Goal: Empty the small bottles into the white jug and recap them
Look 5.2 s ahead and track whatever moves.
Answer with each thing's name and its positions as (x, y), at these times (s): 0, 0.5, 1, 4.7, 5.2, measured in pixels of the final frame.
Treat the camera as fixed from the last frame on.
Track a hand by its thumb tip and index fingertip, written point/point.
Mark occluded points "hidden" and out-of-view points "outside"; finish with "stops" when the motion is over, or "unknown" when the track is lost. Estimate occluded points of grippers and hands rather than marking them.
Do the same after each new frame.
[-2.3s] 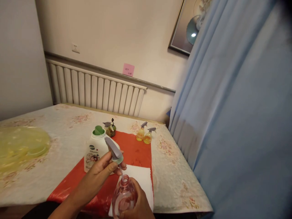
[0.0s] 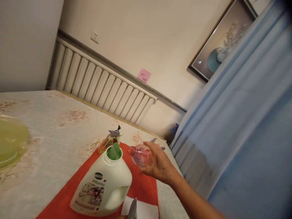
pink translucent bottle: (142, 156) (137, 150) (135, 149) (129, 144) (132, 150)
grey trigger spray head: (124, 217) (130, 209) (128, 209) hidden hidden
right hand: (144, 171)/(145, 143) (142, 163)/(138, 139) (142, 159)/(135, 137) (143, 148)/(129, 134) (142, 157)/(132, 138)

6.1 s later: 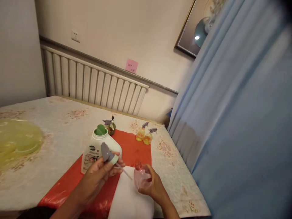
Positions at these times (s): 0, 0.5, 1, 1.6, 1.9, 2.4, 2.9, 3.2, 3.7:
pink translucent bottle: (142, 177) (138, 188) (136, 190) (132, 193) (131, 194) (131, 193) (130, 195) stops
grey trigger spray head: (108, 154) (111, 152) (123, 164) (125, 165) (125, 165) (128, 163) stops
left hand: (114, 160)/(119, 154) (119, 157)/(120, 151) (127, 171)/(129, 164) (129, 176)/(132, 168) (130, 175)/(132, 168) (132, 173)/(130, 165) (131, 172)/(129, 166) (131, 172)/(130, 164) (131, 172)/(130, 167)
right hand: (141, 190)/(143, 166) (136, 204)/(141, 172) unknown

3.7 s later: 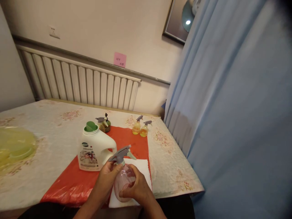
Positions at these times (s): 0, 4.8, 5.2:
pink translucent bottle: (125, 182) (115, 126) (115, 126)
grey trigger spray head: (121, 155) (116, 117) (116, 117)
yellow translucent bottle: (144, 131) (151, 130) (141, 151)
grey trigger spray head: (148, 123) (157, 121) (147, 135)
right hand: (121, 197)/(127, 165) (150, 132)/(156, 130) (141, 157)/(144, 146)

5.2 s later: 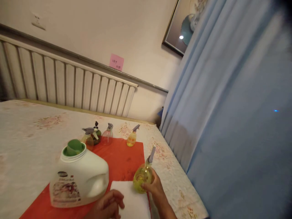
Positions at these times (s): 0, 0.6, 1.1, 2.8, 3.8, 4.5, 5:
yellow translucent bottle: (143, 178) outside outside outside hidden hidden outside
grey trigger spray head: (151, 156) (132, 205) (131, 203) outside outside outside (112, 209)
left hand: (118, 201)/(122, 199) outside/(137, 211) outside/(135, 218) outside outside outside outside/(118, 207)
right hand: (142, 185)/(144, 167) outside outside outside unknown

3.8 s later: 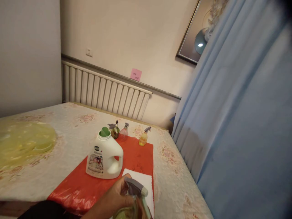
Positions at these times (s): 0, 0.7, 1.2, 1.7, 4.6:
yellow translucent bottle: hidden hidden (125, 214) (126, 216) (117, 132)
grey trigger spray head: (136, 187) (129, 188) (125, 168) (122, 162) hidden
left hand: (136, 204)/(135, 190) (132, 200)/(136, 189) (129, 175)/(129, 170) (128, 168)/(129, 163) unknown

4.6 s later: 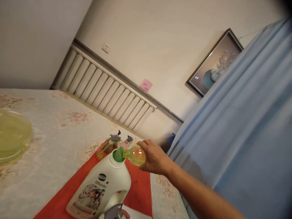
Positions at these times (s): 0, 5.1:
yellow translucent bottle: (136, 155) (138, 166)
right hand: (143, 165)/(137, 148) (140, 180)/(139, 157)

